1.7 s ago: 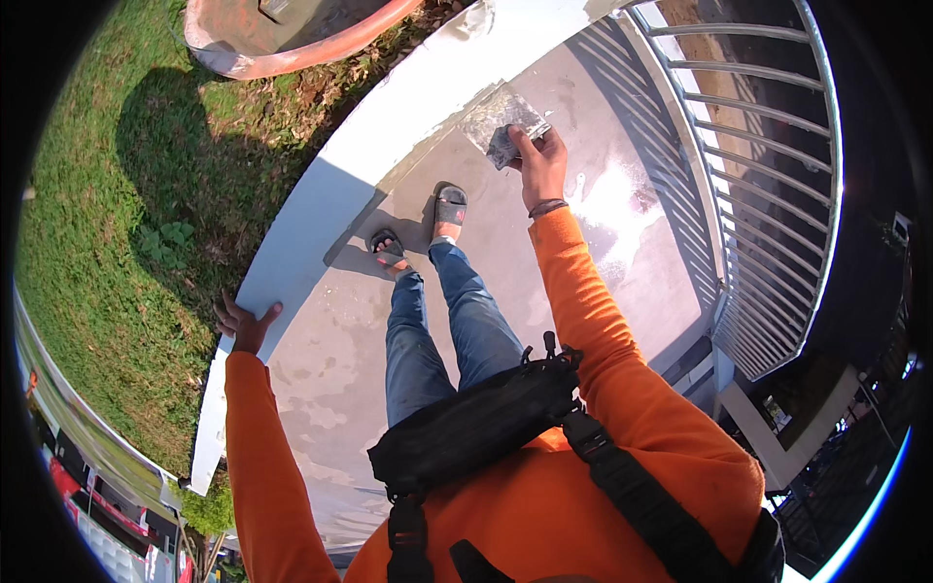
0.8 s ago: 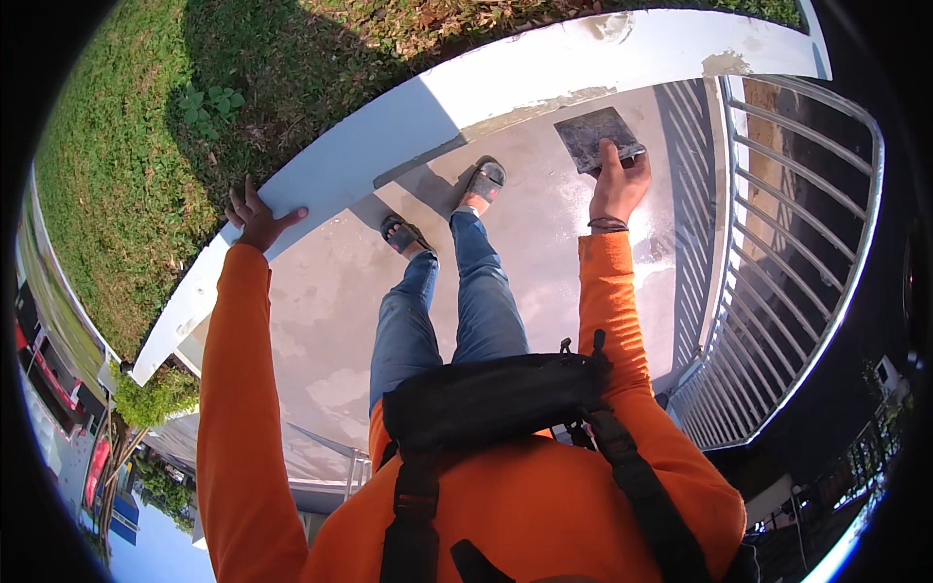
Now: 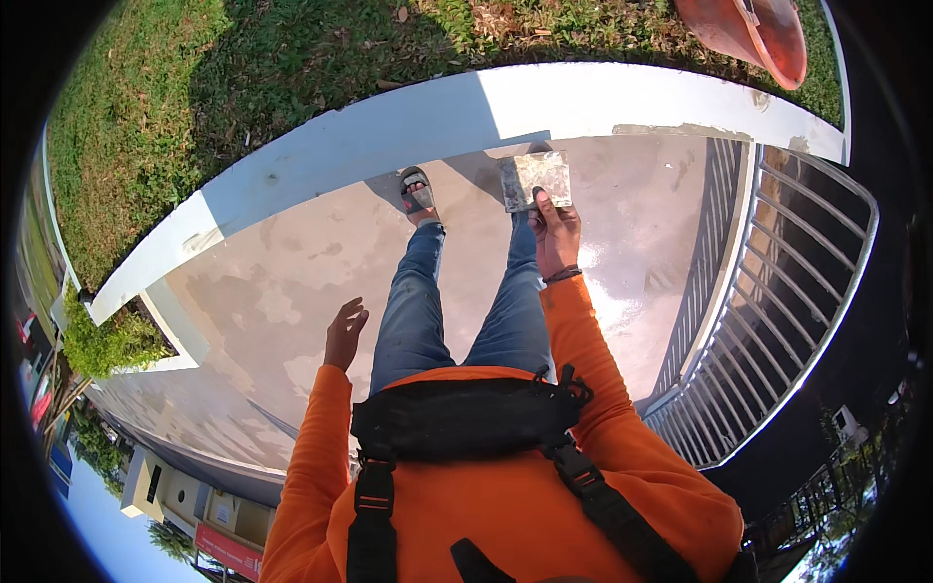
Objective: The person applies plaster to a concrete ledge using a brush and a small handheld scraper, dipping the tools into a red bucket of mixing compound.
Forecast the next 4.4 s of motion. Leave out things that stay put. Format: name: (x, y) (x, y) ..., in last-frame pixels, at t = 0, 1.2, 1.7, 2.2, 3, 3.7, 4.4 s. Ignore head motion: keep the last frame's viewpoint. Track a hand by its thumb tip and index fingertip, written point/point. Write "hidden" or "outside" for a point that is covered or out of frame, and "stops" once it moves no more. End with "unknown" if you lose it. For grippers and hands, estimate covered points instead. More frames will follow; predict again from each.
square metal scraper: (535, 181) (568, 166) (569, 160) (581, 155) (591, 155) (604, 167) (612, 160)
left hand: (364, 312)/(360, 299) (344, 354)/(345, 349) (337, 348)/(340, 345) (348, 351)/(350, 348) (380, 357)/(382, 354) (395, 358)/(400, 354) (401, 357)/(404, 352)
right hand: (543, 194)/(542, 195) (571, 180)/(573, 184) (575, 170)/(578, 172) (587, 166)/(587, 170) (597, 165)/(598, 168) (610, 172)/(611, 175) (616, 166)/(616, 169)

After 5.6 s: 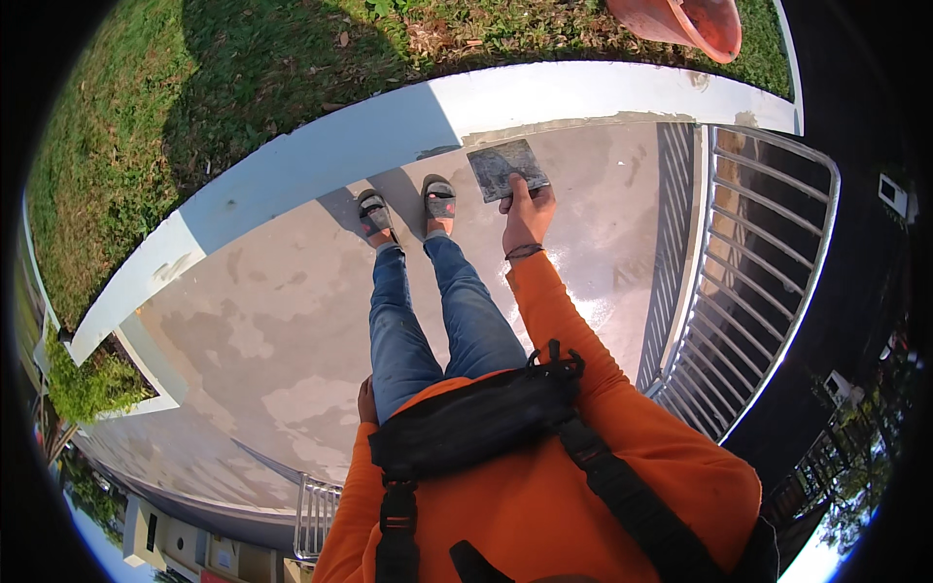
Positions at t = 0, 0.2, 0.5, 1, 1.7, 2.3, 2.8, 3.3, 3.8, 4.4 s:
square metal scraper: (507, 169) (496, 159) (488, 174) (472, 168) (454, 173) (397, 194) (402, 192) (405, 210) (409, 217) (498, 173)
left hand: (368, 376)/(375, 373) (369, 377)/(373, 373) (366, 380)/(369, 375) (360, 375)/(363, 369) (349, 374)/(353, 371) (342, 376)/(347, 372) (338, 373)/(342, 369) (338, 371)/(342, 366) (340, 371)/(344, 367) (328, 350)/(334, 348)
right hand: (514, 173)/(516, 174) (502, 169)/(505, 170) (494, 180)/(497, 181) (477, 178)/(483, 176) (460, 186)/(466, 188) (403, 205)/(403, 209) (406, 203)/(412, 204) (409, 214)/(415, 218) (416, 224)/(421, 229) (515, 208)/(514, 178)

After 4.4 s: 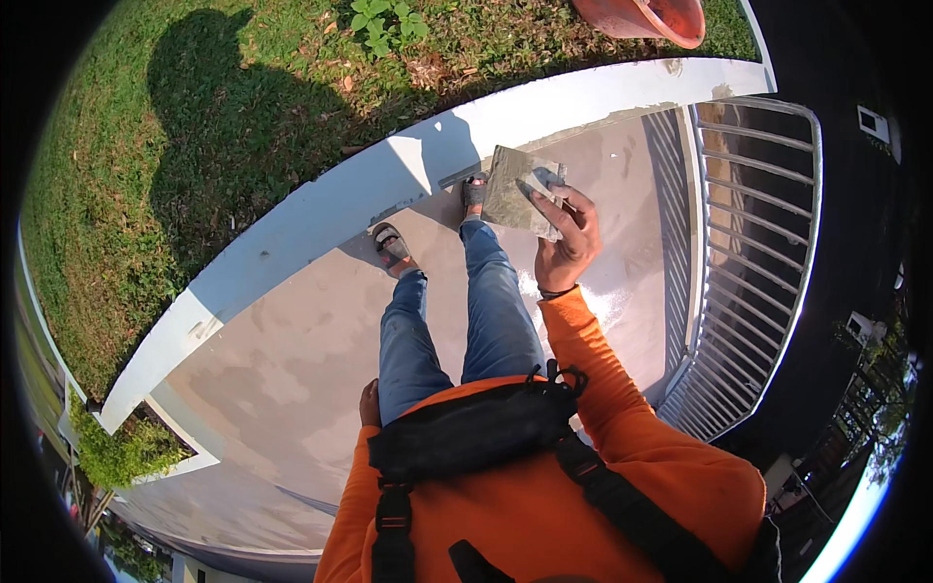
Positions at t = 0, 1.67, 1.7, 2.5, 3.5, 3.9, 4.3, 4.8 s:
square metal scraper: (522, 192) (622, 172) (622, 171) (637, 142) (438, 213) (320, 266) (305, 264) (323, 267)
left hand: (373, 382)/(377, 379) (426, 319)/(416, 318) (425, 319)/(416, 318) (430, 320)/(420, 319) (398, 368)/(394, 363) (392, 391)/(394, 387) stops
right hand: (541, 221)/(538, 195) (627, 178)/(631, 181) (627, 177)/(633, 179) (639, 149)/(640, 136) (459, 215)/(459, 201) (333, 261)/(342, 260) (313, 259)/(325, 259) (330, 261)/(339, 262)

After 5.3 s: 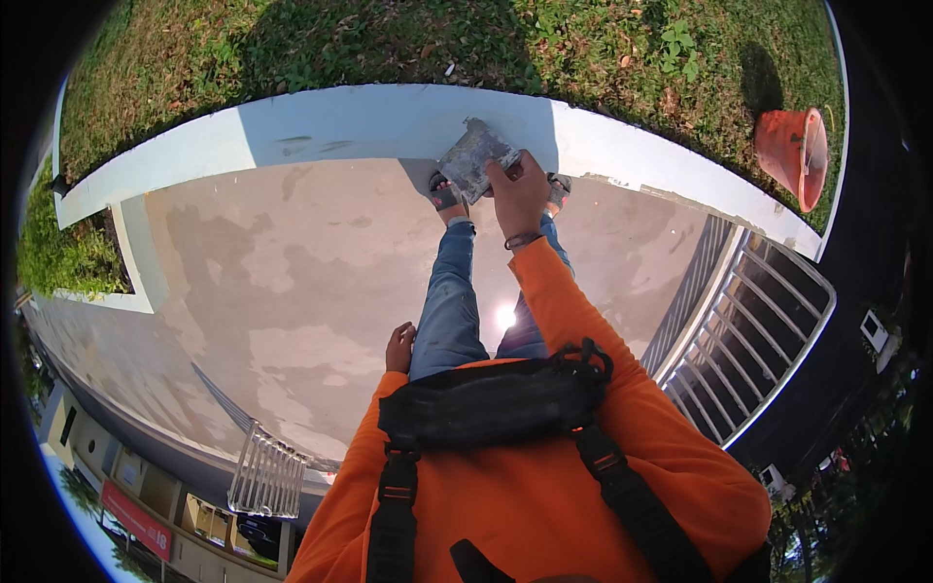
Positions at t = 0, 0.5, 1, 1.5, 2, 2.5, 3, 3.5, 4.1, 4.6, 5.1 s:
square metal scraper: (478, 160) (478, 160) (482, 162) (509, 207) (480, 182) (505, 204) (515, 201) (566, 246) (694, 269) (826, 213) (783, 157)
left hand: (411, 326)/(409, 322) (411, 326)/(409, 322) (406, 324)/(406, 320) (404, 321)/(403, 317) (398, 321)/(398, 315) (399, 323)/(398, 320) (398, 320)/(396, 318) (389, 306)/(387, 303) (588, 224)/(576, 216) (722, 179)/(704, 126) (711, 203)/(700, 146)
right hand: (490, 160)/(499, 169) (493, 162)/(499, 169) (495, 163)/(504, 170) (522, 218)/(524, 212) (495, 189)/(494, 189) (520, 211)/(519, 207) (524, 209)/(527, 217) (570, 253)/(571, 251) (693, 278)/(687, 276) (824, 220)/(824, 219) (784, 163)/(783, 157)

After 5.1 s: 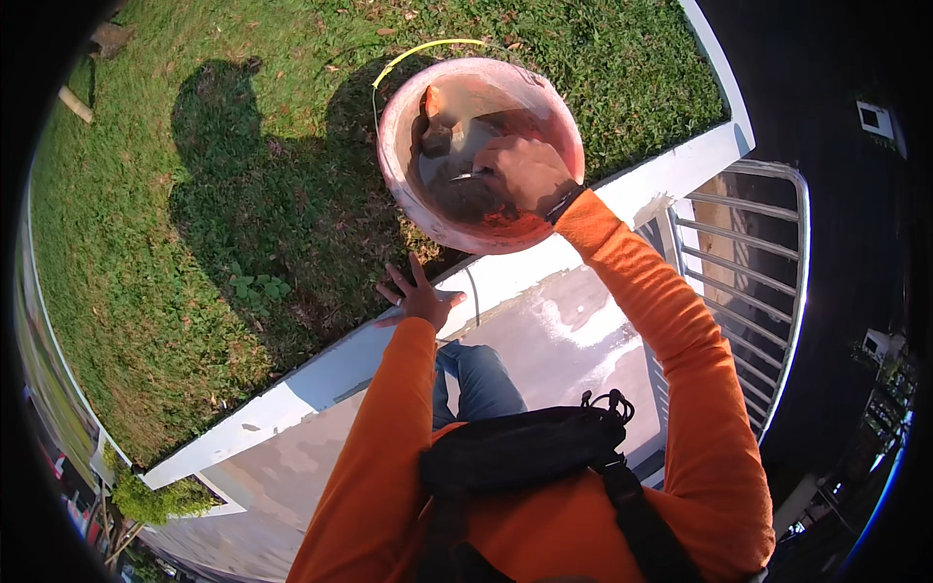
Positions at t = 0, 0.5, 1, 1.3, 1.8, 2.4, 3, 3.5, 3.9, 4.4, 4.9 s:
paintbrush with orange-tipped handle: (434, 121) (434, 121) (434, 110) (442, 112) (437, 115) (515, 133) (505, 122) (591, 104) (654, 216) (666, 236) (694, 208)
right hand: (491, 179)/(489, 167) (479, 204)/(478, 199) (424, 131)/(444, 122) (451, 128)/(463, 115) (420, 136)/(430, 122) (513, 129)/(521, 120) (504, 119)/(515, 104) (629, 90)/(617, 92) (665, 227)/(657, 221) (660, 240)/(656, 236) (693, 209)/(690, 207)

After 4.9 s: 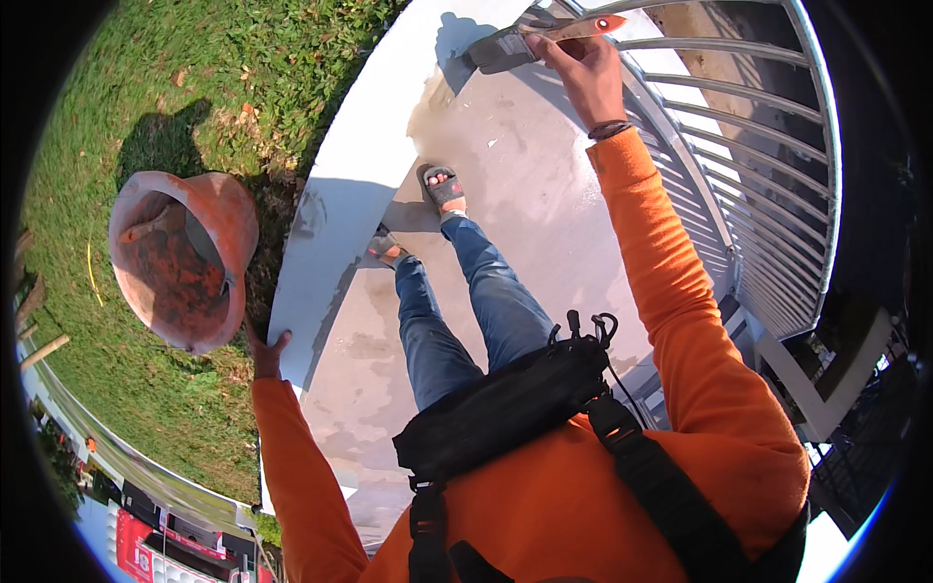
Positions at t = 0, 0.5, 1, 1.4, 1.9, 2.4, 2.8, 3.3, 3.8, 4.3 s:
paintbrush with orange-tipped handle: (536, 41) (565, 25) (536, 40) (491, 143) (529, 78) (519, 63) (499, 94) stops
right hand: (536, 44)/(543, 40) (563, 26)/(566, 25) (583, 26)/(586, 26) (497, 134)/(487, 133) (547, 73)/(535, 76) (549, 67)/(536, 67) (504, 82)/(494, 89) (503, 85)/(490, 89) (505, 89)/(495, 94) (510, 89)/(497, 93)

